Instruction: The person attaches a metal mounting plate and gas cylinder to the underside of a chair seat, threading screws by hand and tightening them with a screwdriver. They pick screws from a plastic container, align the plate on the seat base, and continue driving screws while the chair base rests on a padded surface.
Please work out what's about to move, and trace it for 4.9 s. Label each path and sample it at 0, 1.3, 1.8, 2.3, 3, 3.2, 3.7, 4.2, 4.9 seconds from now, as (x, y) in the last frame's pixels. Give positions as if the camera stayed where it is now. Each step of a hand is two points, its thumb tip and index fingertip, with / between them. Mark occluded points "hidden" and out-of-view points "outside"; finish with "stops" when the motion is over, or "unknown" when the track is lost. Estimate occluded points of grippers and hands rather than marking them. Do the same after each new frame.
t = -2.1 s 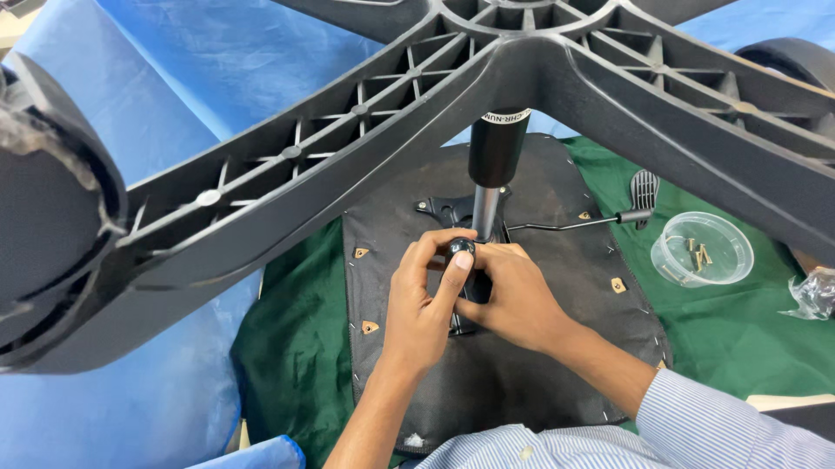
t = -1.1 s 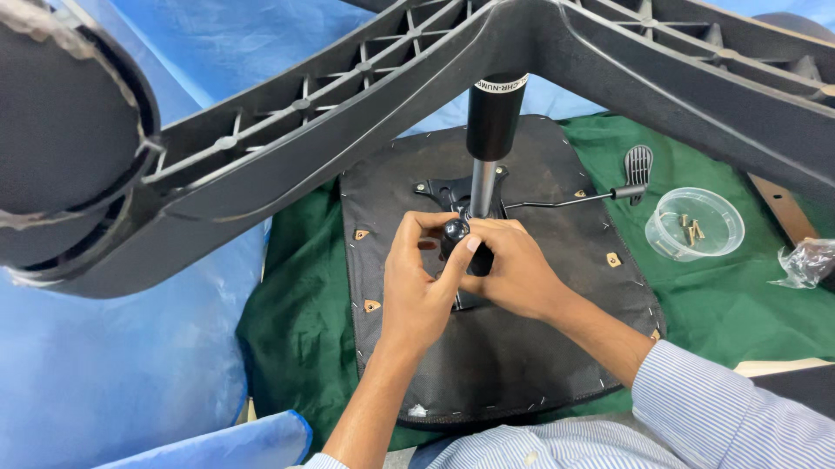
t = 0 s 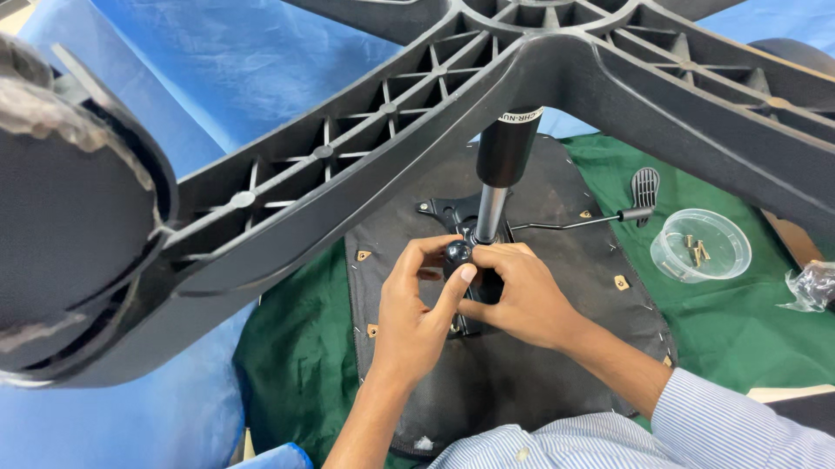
black-handled screwdriver: (458, 261) (459, 261) (456, 261) (450, 276) (456, 275) (459, 272) (472, 271) (472, 275) (459, 274)
left hand: (470, 268)/(458, 243) (472, 270)/(470, 243) (472, 268)/(463, 246) (475, 273)/(449, 263) (448, 263)/(476, 247) (461, 258)/(477, 256) (496, 258)/(487, 261) (497, 264)/(497, 271) (468, 274)/(471, 261)
right hand: (457, 306)/(459, 272) (456, 295)/(465, 275) (459, 301)/(466, 279) (463, 316)/(451, 273) (458, 311)/(470, 291) (460, 310)/(463, 278) (466, 309)/(457, 269) (464, 311)/(470, 279) (460, 315)/(457, 285)

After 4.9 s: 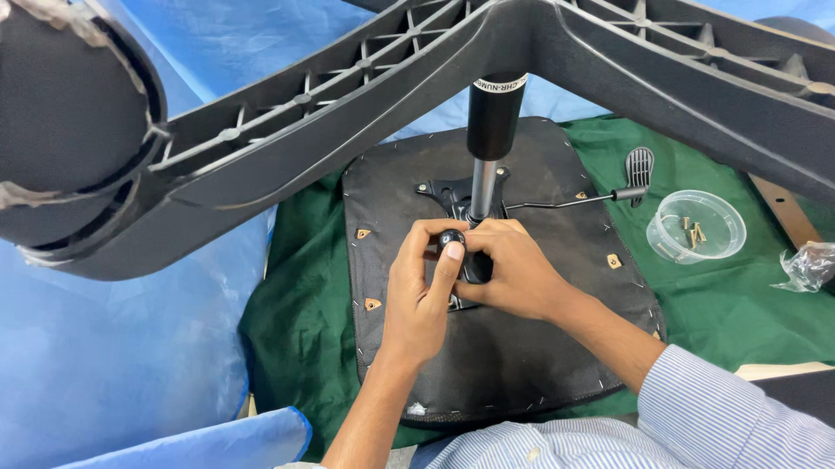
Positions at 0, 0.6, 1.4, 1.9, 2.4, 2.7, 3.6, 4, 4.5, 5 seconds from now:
left hand: (457, 243)/(462, 233) (477, 236)/(449, 224) (471, 253)/(458, 229) (437, 312)/(436, 293) (452, 312)/(442, 299) (456, 311)/(446, 303) (451, 308)/(446, 301) (457, 309)/(447, 305) (461, 306)/(445, 305) (459, 310)/(453, 302)
right hand: (454, 289)/(453, 261) (457, 289)/(460, 256) (455, 285)/(448, 258) (446, 273)/(452, 255) (450, 273)/(451, 260) (444, 275)/(447, 258) (453, 272)/(442, 256) (441, 271)/(448, 260) (451, 271)/(452, 257) (448, 277)/(449, 264)

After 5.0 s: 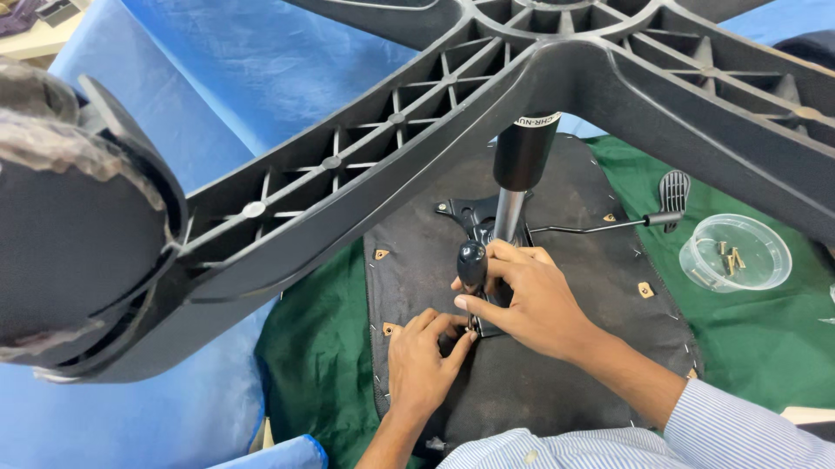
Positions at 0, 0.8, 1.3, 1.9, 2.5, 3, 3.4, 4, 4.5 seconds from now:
black-handled screwdriver: (472, 274) (478, 273) (479, 280) (482, 281) (466, 277) (478, 260) (490, 281) (488, 279) (495, 287)
left hand: (472, 336)/(465, 328) (479, 331)/(457, 334) (478, 327)/(467, 325) (480, 327)/(468, 331) (449, 301)/(449, 284) (499, 220)/(511, 261) (497, 245)/(508, 274) (486, 251)/(504, 270) (491, 254)/(506, 283)
right hand: (463, 306)/(464, 291) (465, 301)/(464, 287) (467, 312)/(464, 288) (471, 316)/(467, 297) (471, 312)/(474, 285) (483, 323)/(476, 294) (491, 323)/(501, 293) (491, 324)/(502, 303) (496, 315)/(506, 308)

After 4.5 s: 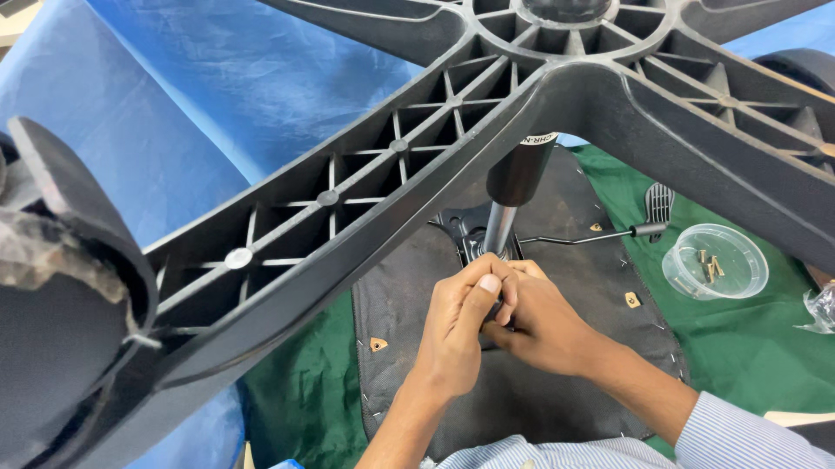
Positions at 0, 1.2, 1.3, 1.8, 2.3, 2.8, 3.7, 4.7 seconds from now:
black-handled screwdriver: (493, 307) (471, 298) (470, 299) (473, 303) (475, 302) (483, 309) (503, 292) (584, 315)
small metal screw: (467, 350) (467, 350) (467, 350) (467, 350) (467, 350) (467, 350) (456, 341) (524, 339)
left hand: (493, 278)/(508, 307) (468, 284)/(488, 286) (471, 283)/(485, 284) (498, 293)/(482, 286) (503, 288)/(483, 281) (464, 372)/(463, 348) (457, 348)/(448, 341) (507, 357)/(478, 316)
right hand: (492, 332)/(503, 326) (470, 351)/(466, 272) (466, 347)/(499, 316) (470, 341)/(465, 286) (478, 339)/(472, 298) (473, 347)/(466, 314) (488, 310)/(473, 313) (539, 338)/(583, 340)

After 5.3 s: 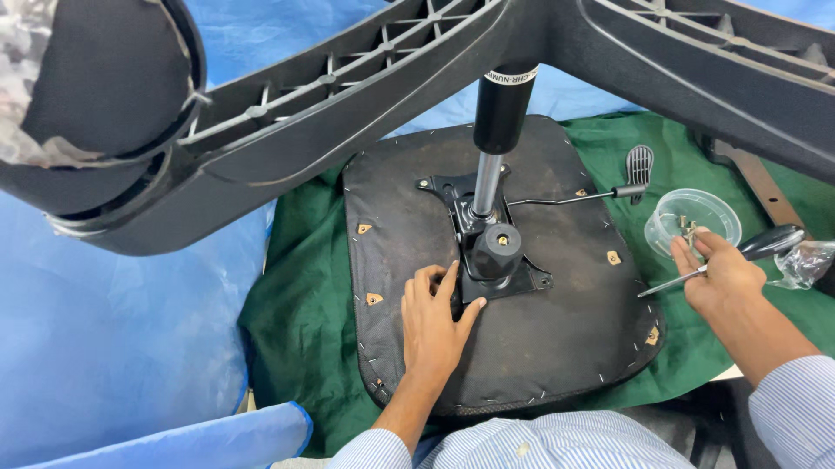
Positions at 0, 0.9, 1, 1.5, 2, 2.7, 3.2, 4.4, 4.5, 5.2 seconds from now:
black-handled screwdriver: (731, 258) (713, 189) (726, 192) (715, 254) (653, 163) (475, 171) (568, 202) (712, 185) (771, 181) outside
black five-spoke wheeled chair base: (535, 5) outside outside outside outside outside outside outside outside outside
left hand: (481, 303)/(452, 265) (484, 308)/(457, 265) (484, 308)/(458, 266) (489, 310)/(462, 271) (511, 291)/(477, 239) (444, 226)/(458, 207) (538, 251)/(510, 223) (518, 254)/(495, 226) (513, 257)/(491, 229) (521, 248)/(495, 225)
right hand: (701, 232)/(704, 238) (815, 118)/(755, 151) (813, 125)/(732, 122) (761, 160)/(661, 128) (557, 164)/(509, 170) (460, 125)/(503, 158) (567, 172)/(574, 212) (726, 133)/(693, 163) (822, 127)/(741, 153) (790, 152)/(720, 179)

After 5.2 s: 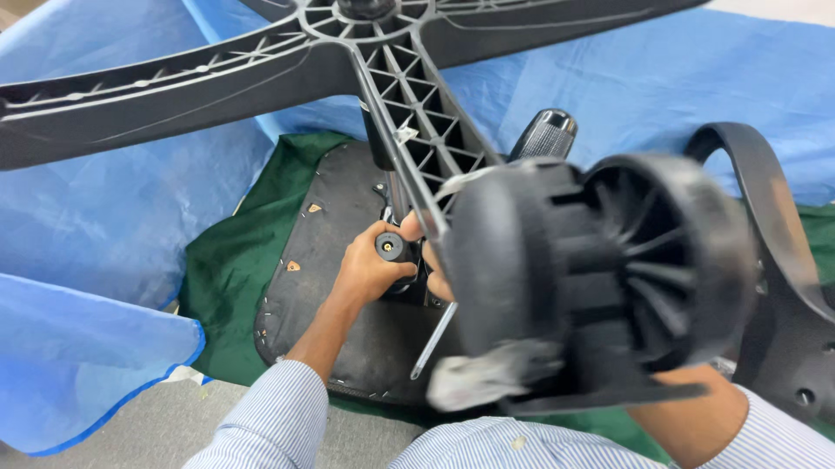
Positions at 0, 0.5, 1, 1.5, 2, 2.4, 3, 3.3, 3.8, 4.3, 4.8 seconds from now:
black-handled screwdriver: (541, 141) (470, 234) (524, 160) (492, 158) (484, 156) (483, 156) (465, 151) (454, 152) (451, 152) (451, 153) (449, 146)
black five-spoke wheeled chair base: (365, 21) (343, 18) (320, 44) (331, 37) stops
black chair seat with mounting plate and gas cylinder: (381, 274) (425, 272) (421, 261) stops
left hand: (411, 269)/(399, 241) (419, 245)/(403, 234) (434, 240)/(432, 236) (509, 248)/(489, 230) (502, 235)/(485, 241) (504, 235)/(492, 236) (527, 233)/(506, 241) (530, 236)/(490, 257) (528, 237)/(491, 256) (435, 168)/(418, 130) (448, 156)/(446, 135)
right hand: (480, 228)/(431, 236) (473, 193)/(452, 235) (526, 159)/(531, 146) (497, 158)/(503, 142) (485, 158)/(489, 144) (483, 158)/(489, 142) (460, 144)/(473, 135) (447, 146)/(465, 136) (455, 152)/(450, 145) (449, 157)/(451, 125) (448, 151)/(458, 125)

